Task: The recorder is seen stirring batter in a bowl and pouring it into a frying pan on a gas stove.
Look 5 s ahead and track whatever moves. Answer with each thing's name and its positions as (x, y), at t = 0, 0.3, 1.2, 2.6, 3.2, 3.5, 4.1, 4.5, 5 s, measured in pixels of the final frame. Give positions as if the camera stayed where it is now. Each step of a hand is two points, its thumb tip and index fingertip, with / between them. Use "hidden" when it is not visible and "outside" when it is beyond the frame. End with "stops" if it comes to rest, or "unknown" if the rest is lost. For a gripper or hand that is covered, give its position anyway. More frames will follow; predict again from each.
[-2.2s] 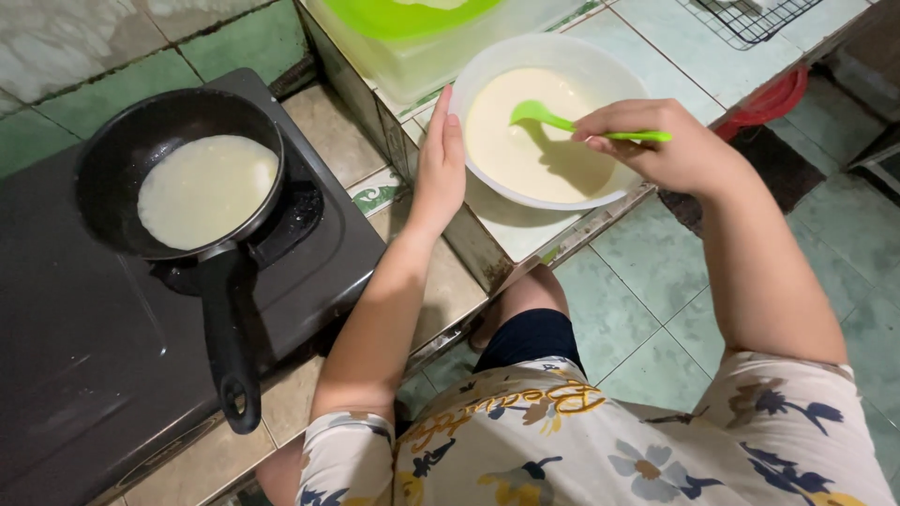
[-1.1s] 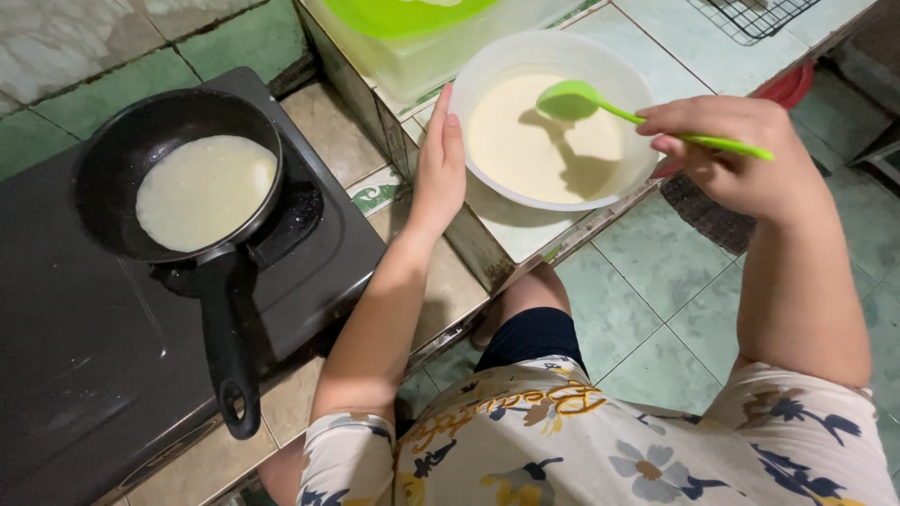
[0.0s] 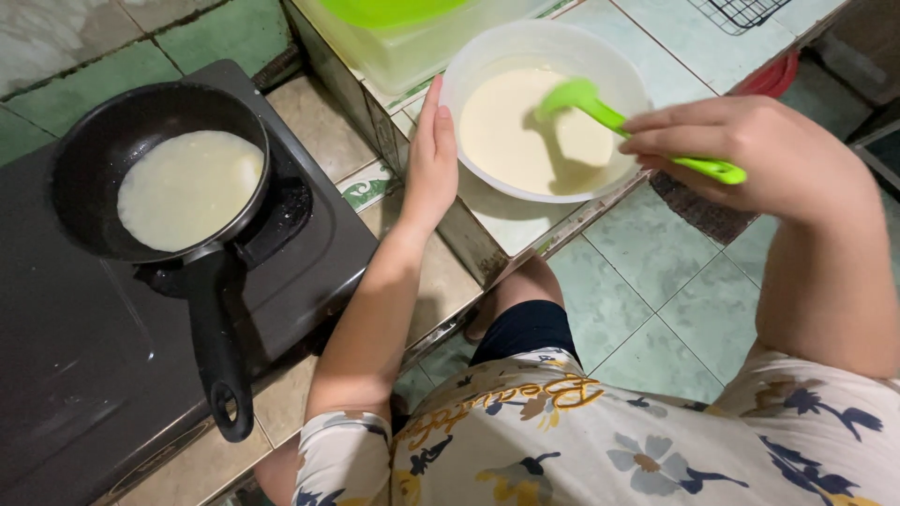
green plastic ladle: (622, 125) (564, 104) (586, 131) (575, 102) (618, 111) (611, 120) (532, 142) (532, 92) (522, 65)
right hand: (661, 172)/(632, 147) (646, 164)/(573, 131) (643, 166)/(599, 155) (624, 137)/(593, 125) (645, 145)/(623, 137) (644, 160)/(627, 158) (538, 169)/(567, 153) (516, 82)/(527, 90) outside

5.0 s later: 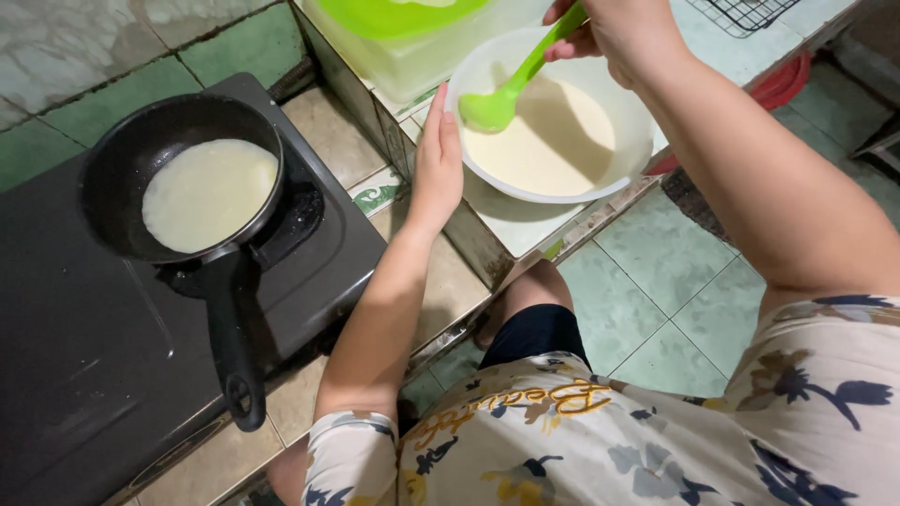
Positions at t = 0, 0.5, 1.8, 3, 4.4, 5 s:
green plastic ladle: (523, 74) (591, 69) (613, 165) (560, 162) (619, 179) (559, 148)
right hand: outside/(560, 10) outside/(645, 7) (638, 185)/(614, 167) (575, 176)/(567, 165) (631, 195)/(621, 185) (576, 167)/(563, 152)

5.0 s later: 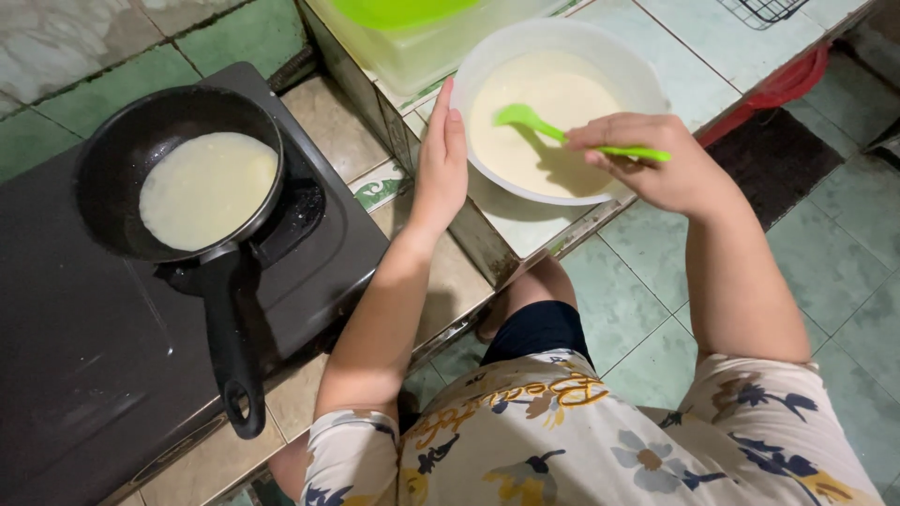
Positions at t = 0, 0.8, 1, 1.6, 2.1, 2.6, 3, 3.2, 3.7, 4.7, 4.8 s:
green plastic ladle: (567, 138) (592, 129) (570, 152) (602, 133) (601, 176) (566, 152) (612, 120) (578, 127) (606, 169) (594, 150) (596, 148)
left hand: (453, 113)/(450, 79) (454, 113)/(450, 79) (453, 113)/(449, 79) (453, 113)/(450, 80) (453, 114)/(451, 80) (452, 114)/(448, 81) (451, 114)/(448, 81) (451, 114)/(448, 80) (447, 116)/(441, 85) (340, 321)/(372, 296) (262, 330)/(311, 304)
right hand: (584, 158)/(571, 142) (603, 151)/(595, 138) (587, 174)/(574, 157) (611, 154)/(603, 140) (619, 197)/(607, 176) (585, 172)/(573, 155) (624, 135)/(615, 122) (593, 146)/(583, 133) (616, 185)/(612, 170) (601, 164)/(601, 161) (601, 162)/(600, 157)

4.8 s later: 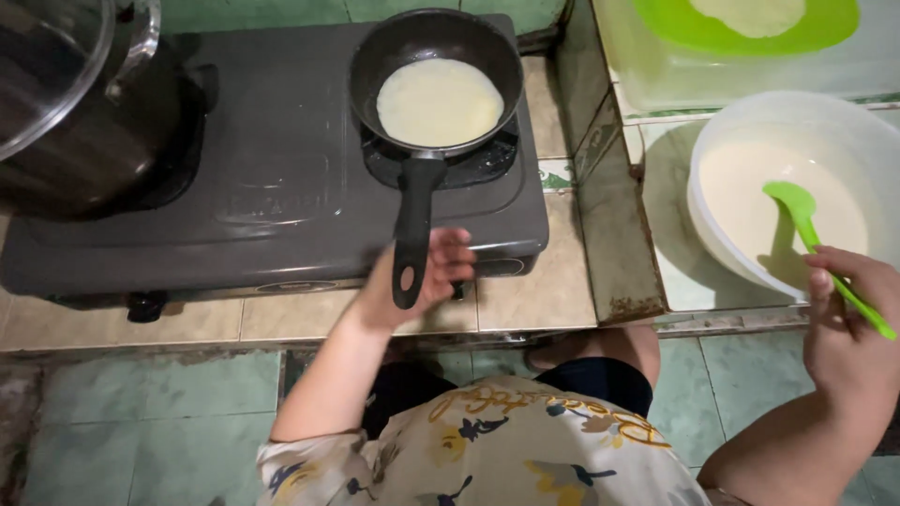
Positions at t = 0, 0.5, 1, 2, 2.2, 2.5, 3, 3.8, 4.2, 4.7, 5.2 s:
green plastic ladle: (818, 250) (804, 246) (801, 246) stops
black frying pan: (435, 100) (438, 104) (435, 94) (413, 93) (410, 94) (412, 93) (410, 93) (439, 87) (441, 107) stops
left hand: (427, 231)/(468, 236) (421, 210)/(427, 220) (428, 241)/(427, 240) (408, 225)/(408, 224) (406, 224)/(406, 222) (407, 223)/(408, 222) (407, 225)/(409, 222) (423, 224)/(426, 219) (425, 224)/(429, 222) (420, 226)/(430, 219) (416, 227)/(431, 221)

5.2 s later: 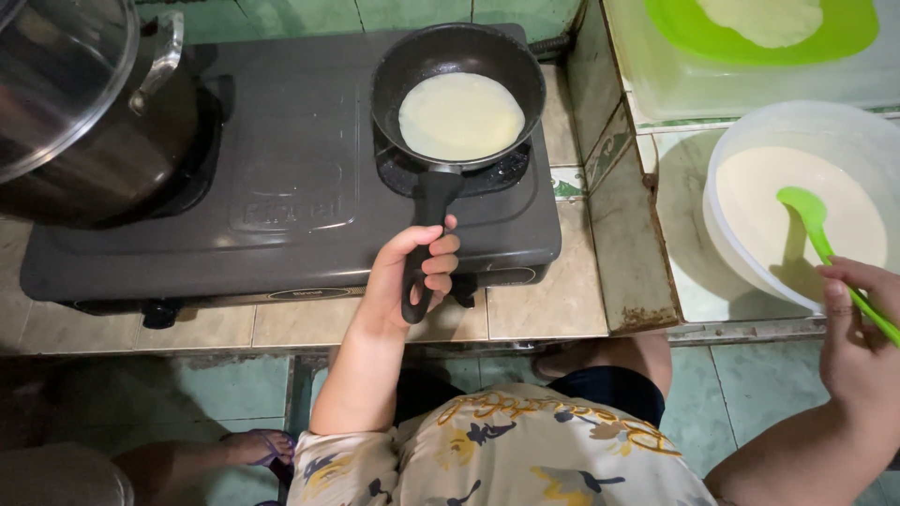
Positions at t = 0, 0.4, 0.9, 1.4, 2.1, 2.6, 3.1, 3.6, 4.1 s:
left hand: (432, 230)/(446, 223) (420, 236)/(449, 231) stops

